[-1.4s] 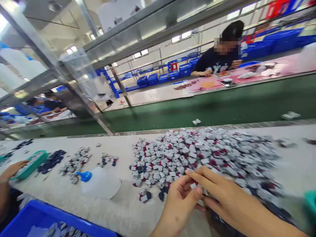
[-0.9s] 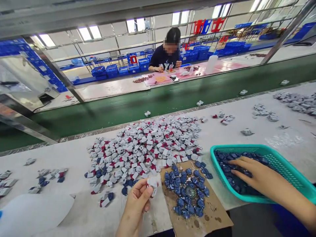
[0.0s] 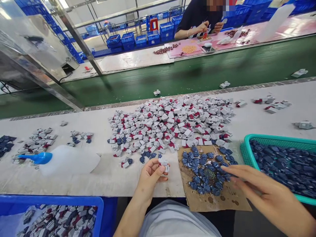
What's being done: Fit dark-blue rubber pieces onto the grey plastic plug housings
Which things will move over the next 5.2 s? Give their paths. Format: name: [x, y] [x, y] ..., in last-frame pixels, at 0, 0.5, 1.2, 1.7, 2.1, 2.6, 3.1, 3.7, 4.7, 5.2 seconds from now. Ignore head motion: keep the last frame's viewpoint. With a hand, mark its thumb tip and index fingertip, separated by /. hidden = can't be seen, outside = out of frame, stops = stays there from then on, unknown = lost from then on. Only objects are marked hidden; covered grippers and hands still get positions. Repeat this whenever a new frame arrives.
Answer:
grey plastic plug housing: [164, 167] [162, 171] [167, 181] [167, 185] [167, 190] [171, 188] [177, 183] [167, 170] hidden hidden
dark-blue rubber piece: [222, 170] [207, 170] [198, 177] [175, 185] [175, 190] [182, 188] [188, 185] hidden hidden hidden
left hand: [167, 165]/[163, 163] [166, 170]/[161, 169] [174, 186]/[167, 175] [172, 190]/[169, 179] [168, 192]/[169, 182] [171, 193]/[171, 182] [184, 194]/[176, 181] [171, 177]/[168, 169] [102, 95]/[97, 92] [108, 87]/[106, 88]
right hand: [237, 176]/[226, 167] [219, 178]/[204, 173] [204, 180]/[198, 174] [183, 187]/[180, 193] [180, 187]/[179, 199] [180, 184]/[180, 197] [163, 148]/[158, 166] [156, 144]/[156, 163] unknown

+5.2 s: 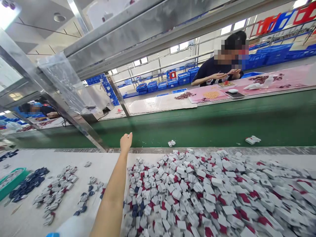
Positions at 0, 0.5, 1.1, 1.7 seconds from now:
left hand: [134, 133]/[133, 134] outside outside outside

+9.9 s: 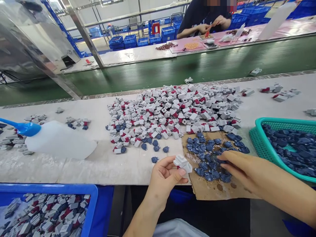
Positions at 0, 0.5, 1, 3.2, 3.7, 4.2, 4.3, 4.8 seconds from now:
grey plastic plug housing: [182, 164] [189, 172] [195, 180] hidden hidden hidden hidden hidden
dark-blue rubber piece: [217, 167] [204, 170] [206, 179] hidden hidden hidden hidden hidden
grey plastic plug housing: [189, 80] [189, 80] [189, 80] [151, 86] [165, 138] [167, 142] [166, 143] [169, 144]
dark-blue rubber piece: hidden hidden hidden hidden hidden hidden [237, 157] [219, 157]
left hand: [187, 168]/[181, 158] [197, 177]/[188, 166] [200, 183]/[194, 174] [164, 75]/[157, 80] [176, 143]/[167, 140] [175, 145]/[167, 142] stops

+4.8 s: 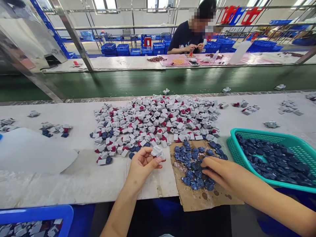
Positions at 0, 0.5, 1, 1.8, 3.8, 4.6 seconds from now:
grey plastic plug housing: [158, 152] [158, 153] [161, 151] [177, 164] hidden hidden
dark-blue rubber piece: [203, 165] [203, 167] [201, 162] [189, 168] hidden hidden
grey plastic plug housing: [166, 92] [166, 92] [166, 92] [166, 92] [117, 96] [144, 130]
left hand: [163, 156]/[156, 153] [162, 156]/[157, 154] [167, 155]/[160, 151] [185, 170]/[175, 166] [121, 90]/[119, 89] [154, 136]/[146, 135]
right hand: [206, 168]/[204, 171] [206, 168]/[198, 168] [204, 166]/[199, 163] [194, 172]/[188, 169] unknown

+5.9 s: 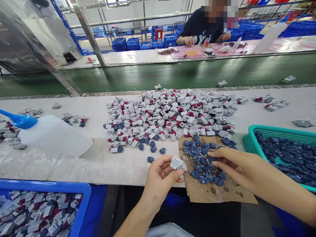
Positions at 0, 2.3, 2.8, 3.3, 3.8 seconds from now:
grey plastic plug housing: [158, 87] hidden hidden [157, 101] [184, 145]
left hand: [186, 169]/[178, 161] [133, 84]/[129, 82] [128, 79]/[125, 80] [159, 100]/[155, 102] [183, 152]/[177, 140]

